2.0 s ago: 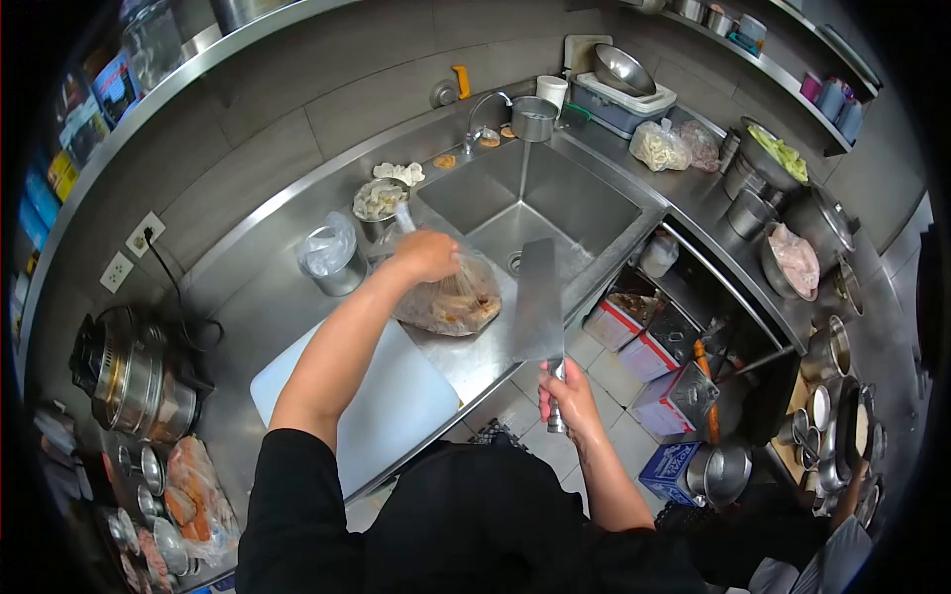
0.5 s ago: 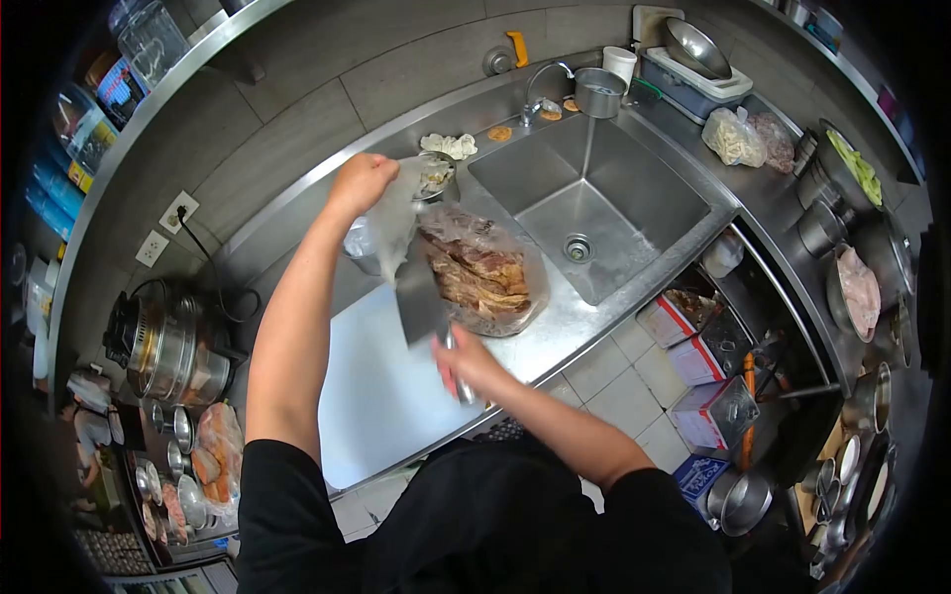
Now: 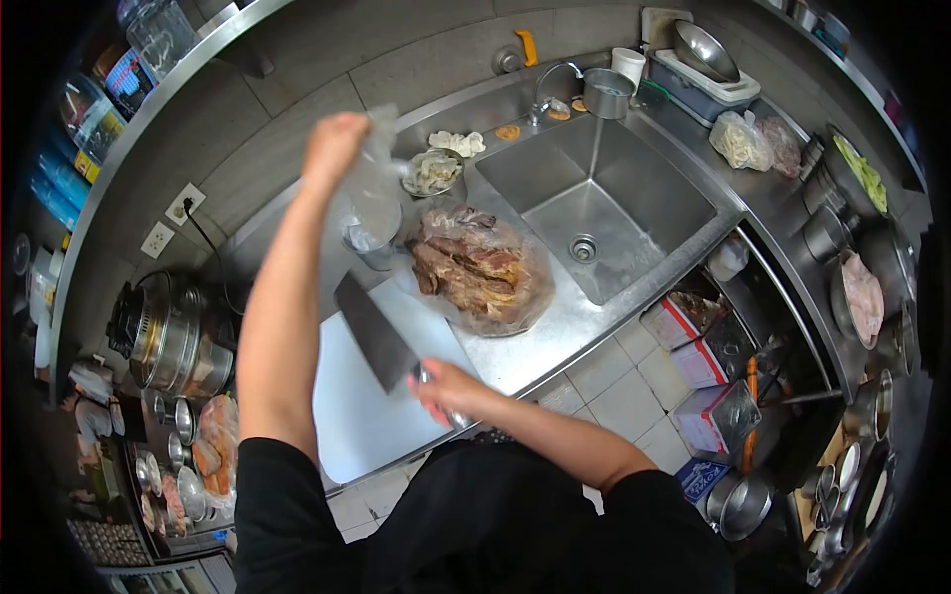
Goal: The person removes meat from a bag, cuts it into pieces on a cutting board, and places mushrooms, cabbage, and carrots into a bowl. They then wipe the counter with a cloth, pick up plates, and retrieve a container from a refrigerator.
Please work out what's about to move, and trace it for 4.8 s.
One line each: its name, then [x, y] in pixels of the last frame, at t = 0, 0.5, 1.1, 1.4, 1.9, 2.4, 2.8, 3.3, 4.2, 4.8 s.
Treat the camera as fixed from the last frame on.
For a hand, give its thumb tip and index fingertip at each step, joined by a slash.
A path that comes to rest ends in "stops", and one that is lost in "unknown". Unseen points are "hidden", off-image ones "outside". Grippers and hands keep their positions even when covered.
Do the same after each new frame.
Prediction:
steel cleaver: [377, 336] [405, 356] [371, 375] [364, 400] outside outside [346, 536] [394, 370] [412, 382] [393, 365]
knotted clear plastic bag top: [374, 175] [295, 308] [350, 497] [391, 576] outside outside hidden hidden hidden hidden
long strip of cooked meat: hidden hidden hidden hidden hidden hidden hidden hidden [412, 285] [335, 370]
left hand: [367, 121]/[364, 131] [249, 327]/[244, 321] [361, 514]/[355, 518] outside outside outside outside [392, 420]/[388, 414] [397, 328]/[388, 302] [344, 376]/[356, 383]
right hand: [410, 390]/[411, 381] [451, 411]/[445, 400] [409, 421]/[407, 411] [402, 429]/[401, 418] outside outside [407, 560]/[400, 547] [436, 415]/[433, 406] stops

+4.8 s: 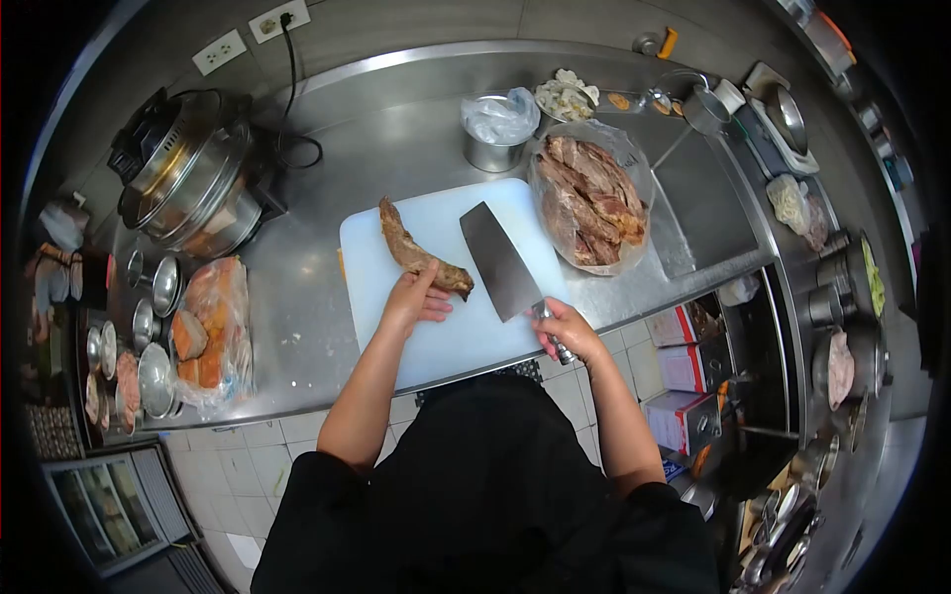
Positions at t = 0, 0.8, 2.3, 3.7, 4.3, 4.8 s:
steel cleaver: [502, 267] [528, 261] [495, 232] [537, 245] [545, 261] [532, 244]
long strip of cooked meat: [419, 255] [438, 244] [424, 279] [377, 349] [408, 334] [437, 320]
left hand: [434, 265]/[435, 278] [474, 262]/[468, 244] [480, 269]/[471, 256] [496, 264]/[508, 240] [598, 220]/[587, 205] [426, 282]/[410, 268]
right hand: [536, 325]/[530, 317] [542, 321]/[539, 313] [527, 282]/[527, 271] [562, 300]/[565, 289] stops

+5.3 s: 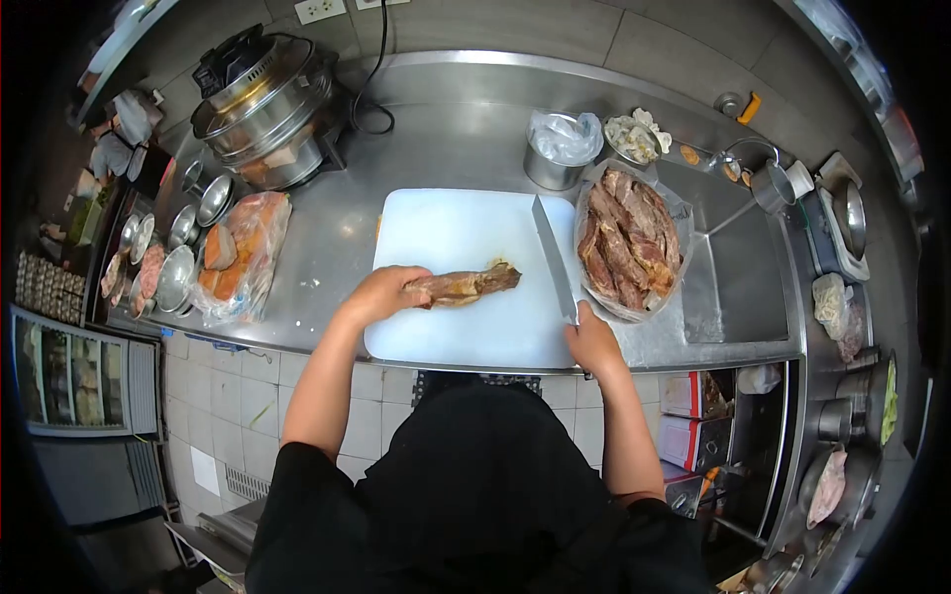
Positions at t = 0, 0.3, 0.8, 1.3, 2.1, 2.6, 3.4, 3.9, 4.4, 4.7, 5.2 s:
steel cleaver: [556, 264] [559, 265] [557, 262] [557, 262] [556, 261] [568, 283] [562, 262] [561, 261] [561, 262] [542, 268] [515, 302]
long strip of cooked meat: [458, 287] [458, 282] [457, 281] [460, 245] [447, 245] [447, 245] [458, 264] [476, 256] [468, 265] [460, 262] [451, 255]
left hand: [427, 298]/[430, 282] [424, 258]/[422, 250] [425, 302]/[428, 265] [417, 262]/[416, 250] [439, 281]/[446, 268] [654, 251]/[649, 244] [475, 266]/[470, 256] [465, 272]/[477, 249] [469, 269]/[474, 257] [471, 266]/[473, 257] [470, 276]/[471, 264]
right hand: [570, 327]/[579, 316] [568, 328]/[579, 317] [568, 327]/[579, 313] [568, 327]/[579, 317] [568, 326]/[578, 315] [572, 329]/[580, 319] [571, 326]/[579, 316] [571, 324]/[579, 316] [574, 325]/[582, 316] [568, 334]/[577, 328] [557, 367]/[568, 356]

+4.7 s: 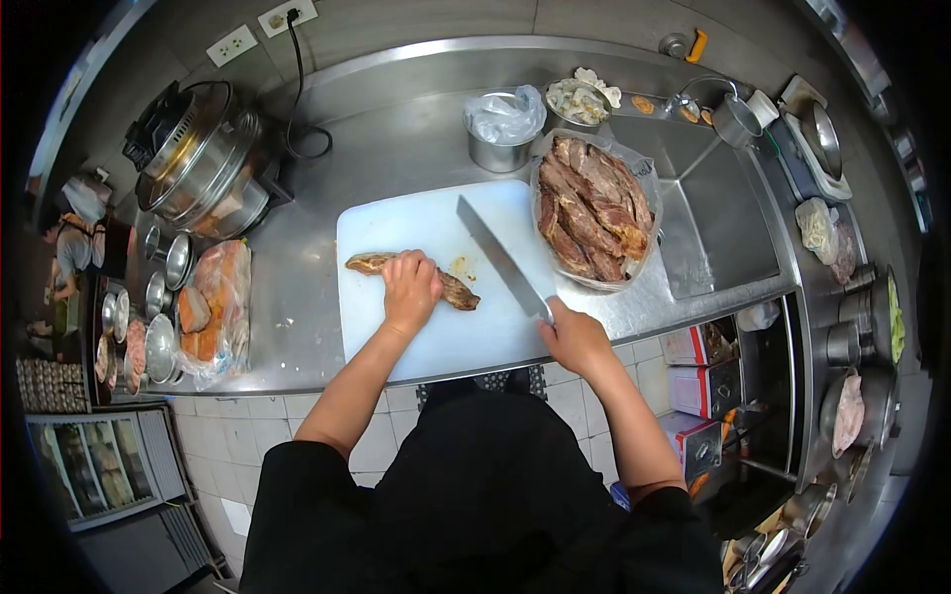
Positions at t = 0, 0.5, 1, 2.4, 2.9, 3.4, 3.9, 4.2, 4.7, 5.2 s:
steel cleaver: [504, 261] [481, 304] [445, 265] [453, 288] [448, 286] [448, 287] [429, 277] [420, 263] [439, 288] [422, 270]
long strip of cooked meat: [418, 275] [407, 270] [403, 272] stops
left hand: [433, 274]/[432, 265] [435, 284]/[432, 271] [434, 281]/[430, 268] [412, 277]/[411, 264] [413, 275]/[411, 263] [409, 276]/[408, 262] [413, 276]/[408, 264] [409, 276]/[406, 265] stops
right hand: [544, 324]/[554, 315] [538, 363]/[547, 348] [491, 322]/[495, 305] [506, 346]/[509, 327] [499, 349]/[501, 328] [502, 346]/[510, 324] [478, 334]/[479, 310] [465, 315]/[468, 296] [490, 347]/[497, 330] [466, 328]/[469, 311]

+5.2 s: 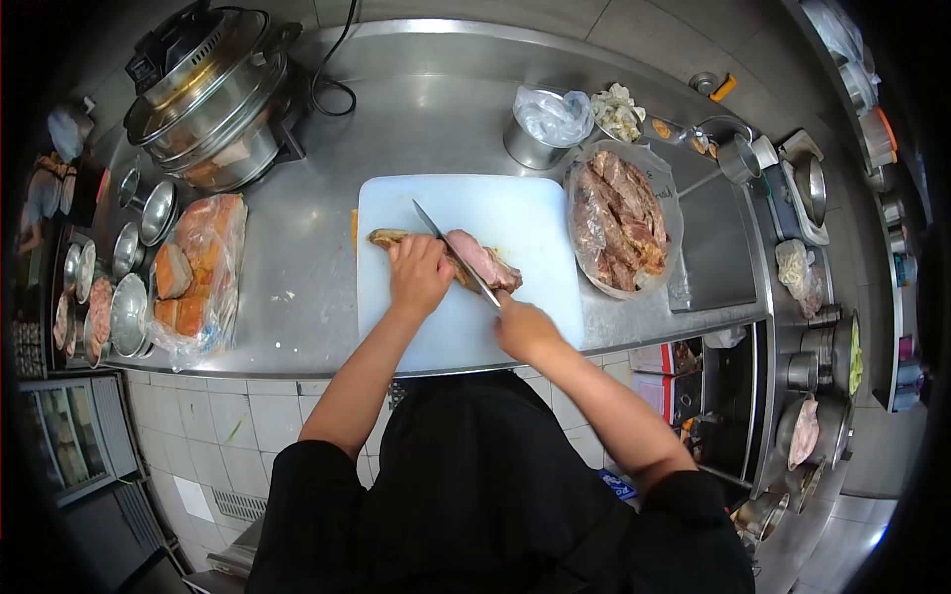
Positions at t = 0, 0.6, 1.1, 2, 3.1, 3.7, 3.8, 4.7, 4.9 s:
steel cleaver: [459, 257] [482, 280] [448, 248] [465, 267] [451, 238] [430, 238] [425, 233] [436, 250] [407, 228]
long strip of cooked meat: [449, 260] [446, 261] [440, 258] [436, 258] [440, 255] [442, 249] stops
left hand: [442, 257]/[442, 248] [438, 258]/[437, 250] [418, 242]/[415, 238] [416, 246]/[413, 237] [416, 243]/[412, 235] [418, 248]/[412, 237] [416, 242]/[410, 234] [401, 241]/[395, 232] [398, 242]/[394, 231]
right hand: [501, 322]/[503, 305] [531, 344]/[535, 328] [487, 309]/[492, 290] [522, 330]/[539, 322] [491, 295]/[504, 282] [463, 295]/[479, 286] [458, 284]/[472, 271] [477, 299]/[487, 283] [444, 273]/[454, 256]

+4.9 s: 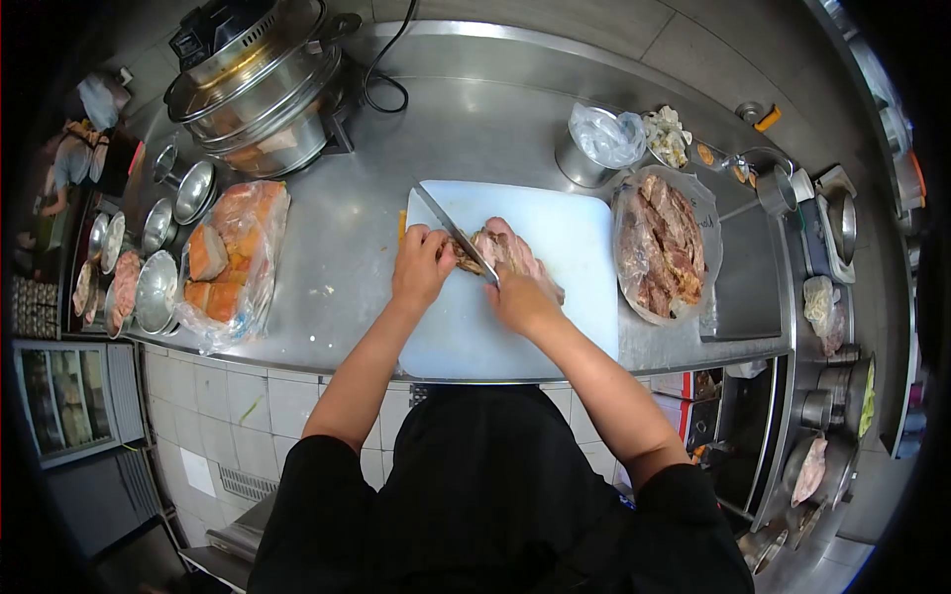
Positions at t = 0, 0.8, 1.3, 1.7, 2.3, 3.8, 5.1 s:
steel cleaver: [458, 236] [451, 236] [462, 250] [455, 250] [481, 265] [466, 258] [554, 240]
left hand: [447, 249]/[444, 238] [443, 252]/[437, 242] [442, 254]/[436, 241] [452, 265]/[444, 254] [447, 262]/[442, 249] [445, 262]/[441, 249] [466, 229]/[488, 234]
right hand: [492, 286]/[502, 269] [483, 285]/[494, 271] [497, 301]/[509, 285] [483, 301]/[495, 291] [525, 317]/[534, 294] [506, 305]/[521, 299] [563, 290]/[550, 305]

